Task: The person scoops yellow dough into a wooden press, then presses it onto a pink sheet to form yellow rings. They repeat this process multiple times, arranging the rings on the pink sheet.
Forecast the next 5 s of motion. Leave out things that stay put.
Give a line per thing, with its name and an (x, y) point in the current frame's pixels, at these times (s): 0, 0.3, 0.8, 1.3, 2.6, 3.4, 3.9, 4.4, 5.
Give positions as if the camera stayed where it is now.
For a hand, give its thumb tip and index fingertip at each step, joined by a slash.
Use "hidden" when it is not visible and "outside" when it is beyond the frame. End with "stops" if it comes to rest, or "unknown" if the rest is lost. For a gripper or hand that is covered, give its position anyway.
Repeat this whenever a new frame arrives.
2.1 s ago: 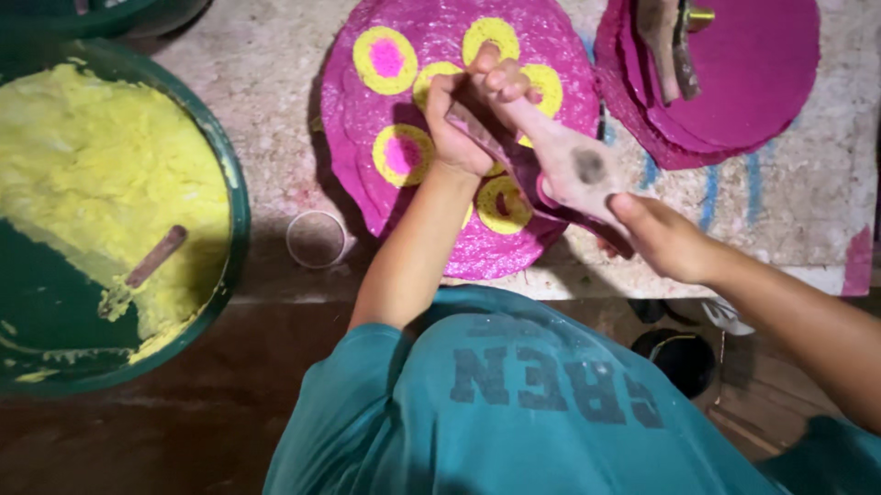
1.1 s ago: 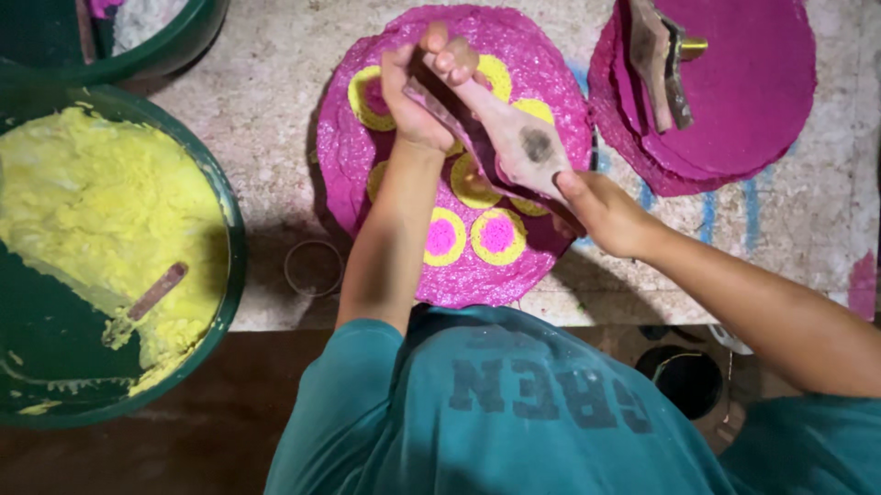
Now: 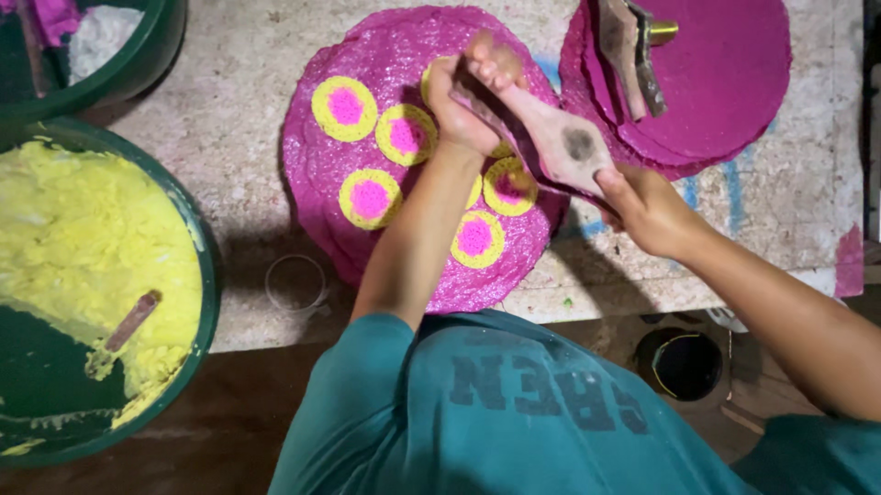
wooden press with pink dough: (551, 144) (552, 108) (531, 92) (478, 56) outside outside stops
pink sheet with nine filled dough rings: (424, 161) (424, 161) (424, 161) (424, 161) (424, 161) (425, 169) (437, 167) (435, 164) (705, 167)
left hand: (455, 53)/(476, 59) outside/(476, 6) outside/(450, 4) outside (286, 189)/(270, 172) (313, 171)/(298, 156) (324, 154)/(298, 129) (322, 133)/(311, 130) (693, 104)/(689, 97)
right hand: (602, 174)/(603, 209) (614, 133)/(597, 184) (582, 112)/(581, 133) (532, 82)/(538, 89) (542, 42)/(550, 18) (536, 122)/(545, 114) (544, 143)/(552, 145) (542, 132)/(545, 128) outside/(878, 181)

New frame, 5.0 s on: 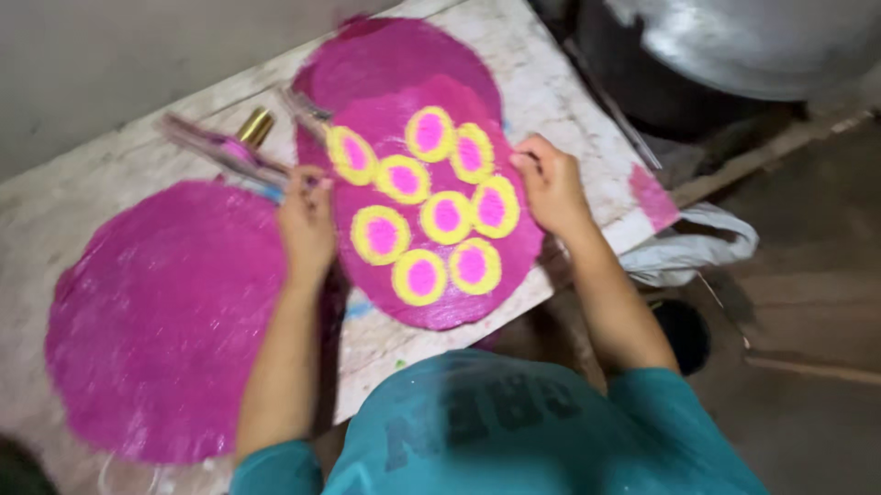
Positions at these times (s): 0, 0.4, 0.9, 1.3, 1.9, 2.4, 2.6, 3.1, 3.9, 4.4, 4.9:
wooden press with yellow dough: (308, 118) (308, 118) (343, 123) (367, 199) (351, 243) (366, 231) (362, 241) (204, 289) (204, 289) (260, 272) (230, 340)
pink sheet with nine filled dough rings: (429, 206) (543, 188) (567, 194) stops
stack of plain pink sheets: (399, 69) (399, 69) (424, 93) (403, 121) (396, 123) (349, 52) (275, 78) (61, 163) (103, 193) stops
thin white ring: (128, 479) (128, 479) (128, 479) (128, 479) (128, 479) (128, 479) (128, 479) (128, 479) (125, 461) (175, 390) (175, 390)
round glossy pink sheet: (172, 319) (172, 319) (172, 319) (172, 319) (172, 319) (172, 319) (172, 319) (172, 319) (172, 319) (172, 319) (202, 335)
left hand: (327, 184)/(321, 181) (468, 148)/(464, 131) (375, 162)/(338, 148) (395, 252)/(374, 238) (394, 300)/(366, 276) (410, 267)/(371, 249) (414, 264)/(383, 241) (176, 490)/(186, 448) (149, 483)/(152, 481) (159, 415)/(70, 438) (107, 398)/(95, 408)
right hand: (515, 158)/(516, 160) (631, 180)/(644, 165) (486, 80)/(513, 58) (430, 118)/(426, 91) (407, 176)/(392, 151) (370, 22)/outside (282, 14)/outside (100, 122)/(68, 87) (348, 163)/(352, 136) (396, 259)/(423, 214) (410, 246)/(419, 221)

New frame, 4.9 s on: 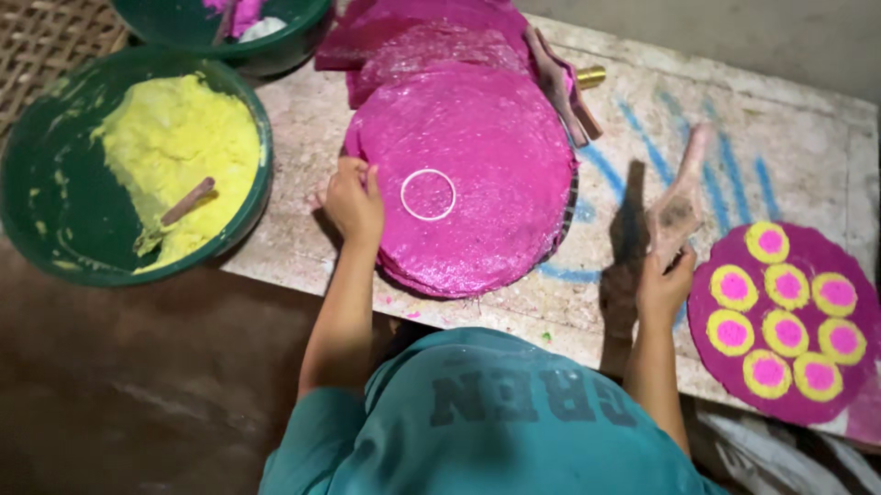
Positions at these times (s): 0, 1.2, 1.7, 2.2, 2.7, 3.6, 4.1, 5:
wooden press with yellow dough: (677, 209) outside outside outside outside outside outside outside
wooden spatula with yellow dough: (180, 209) (180, 209) (101, 232) (129, 223) (157, 214) (73, 136) (45, 102) (39, 154)
round glossy pink sheet: (461, 179) (377, 149) stops
left hand: (374, 166)/(363, 167) outside/(24, 294) outside outside outside (126, 160)/(101, 110) (87, 153)/(51, 107) (132, 187)/(99, 129)
right hand: (650, 247)/(677, 235) (92, 281)/(114, 247) (156, 222)/(146, 196) (91, 178)/(99, 175) (165, 218)/(175, 221) (180, 138)/(152, 119) (159, 109)/(132, 88) (105, 174)/(77, 150)

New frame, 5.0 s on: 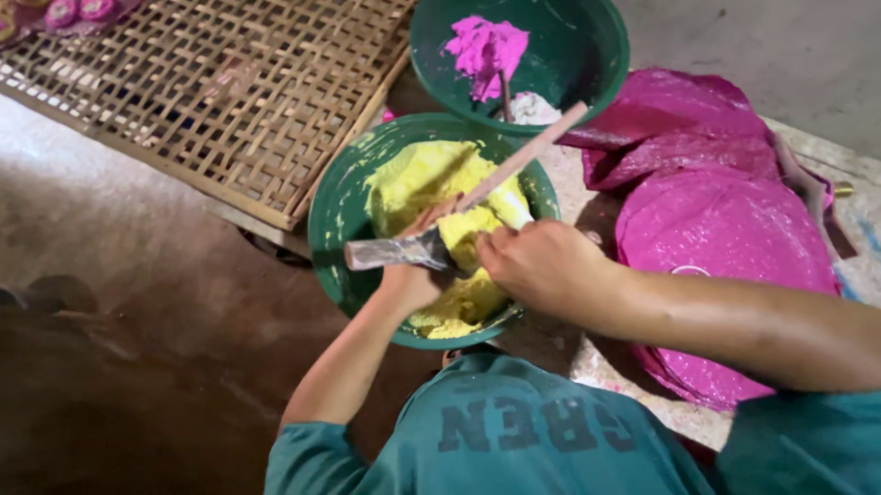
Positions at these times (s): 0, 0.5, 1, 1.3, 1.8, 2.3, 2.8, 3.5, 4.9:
wooden press with yellow dough: (447, 227) (385, 189) (365, 167) (332, 146) (692, 323) (760, 395) (816, 356) (741, 320) (749, 342)
thin white ring: (691, 274) (691, 274) (691, 274) (691, 274) (691, 274) (691, 274) (713, 293) (725, 291) (725, 291)
wooden spatula with yellow dough: (471, 237) (436, 221) (431, 222) (436, 280) (463, 268) stops
left hand: (462, 254)/(467, 205) (417, 202)/(381, 162) (400, 191)/(338, 133) (362, 195)/(355, 176) (618, 350)/(627, 316) (734, 404)/(732, 362) (654, 306)/(652, 272) (629, 258)/(621, 242) (694, 242)/(760, 219)
right hand: (507, 261)/(485, 234) (474, 260)/(461, 222) (473, 260)/(467, 235) (482, 289)/(465, 266) (845, 344)/(855, 240) (869, 479)/outside (826, 481)/(781, 391) (822, 409)/(723, 350) (838, 408)/(747, 417)

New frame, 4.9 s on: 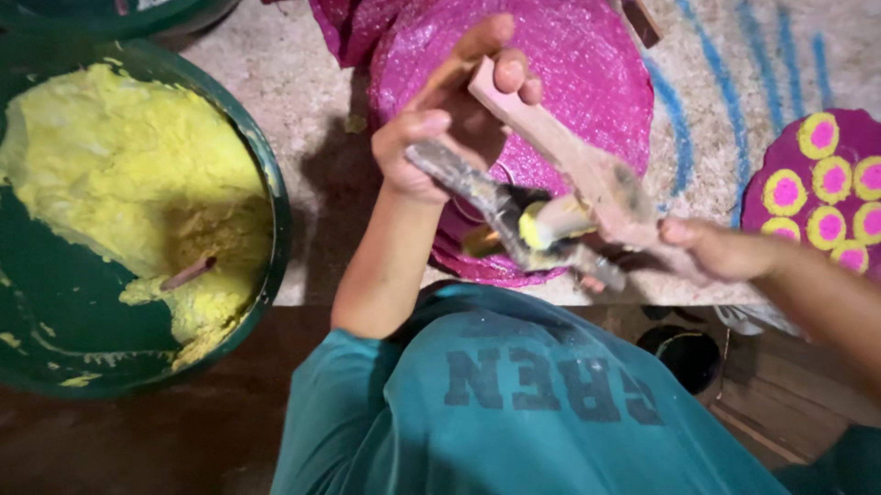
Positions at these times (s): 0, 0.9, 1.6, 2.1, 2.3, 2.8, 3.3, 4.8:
wooden press with yellow dough: (557, 199) (516, 160) (504, 164) (698, 172) (725, 171) (677, 150) (507, 112) (668, 103)
thin white ring: (482, 193) (482, 193) (482, 193) (485, 190) (490, 172) (458, 135) (453, 149) (447, 143)
left hand: (426, 120)/(497, 43) (377, 83)/(405, 66) (383, 64)/(411, 60) (484, 232)/(486, 138) (484, 216)/(475, 120) (464, 174)/(449, 68) outside/(379, 9) (449, 186)/(453, 84)
right hand: (662, 222)/(596, 246) (587, 170)/(569, 214) (572, 185)/(553, 216) (789, 230)/(658, 218) (811, 237)/(670, 215) (760, 214)/(645, 191) (579, 115)/(559, 174) (746, 152)/(650, 152)

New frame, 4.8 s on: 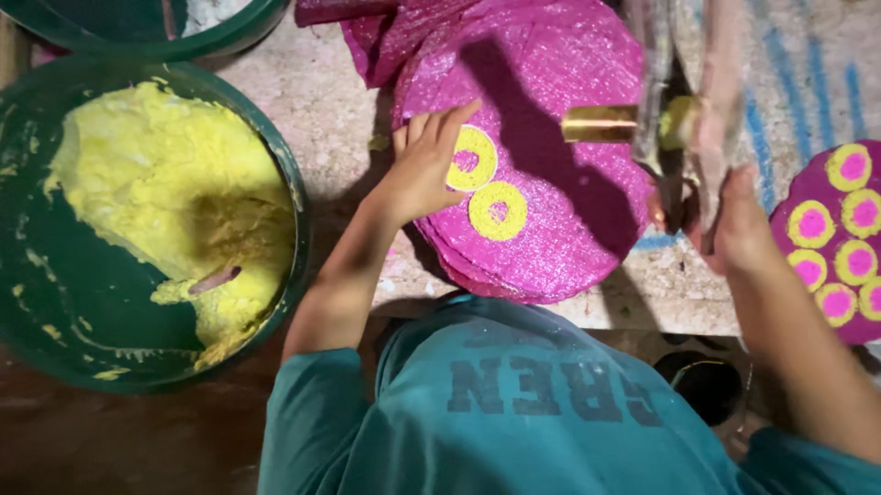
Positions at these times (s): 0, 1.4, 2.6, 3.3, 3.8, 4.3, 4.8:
wooden press with yellow dough: (681, 124) (751, 172) (736, 193) (726, 194) (617, 165) (472, 134) (480, 127)
thin white ring: (465, 157) (481, 130) (449, 174) (463, 161) (461, 168) stops
round glossy pink sheet: (526, 148) (554, 140) (534, 165) (526, 155) stops
left hand: (466, 197)/(473, 102) (453, 153)/(458, 88) (446, 193)/(462, 158) (437, 149)/(445, 123) (468, 146)/(454, 104) (332, 56)/(357, 78) (364, 58)/(378, 82)
right hand: (758, 172)/(664, 171) (788, 243)/(689, 215) (767, 266)/(691, 226) (757, 257)/(677, 225) (679, 207)/(612, 218) (524, 139)/(529, 153) (525, 135)/(548, 153)

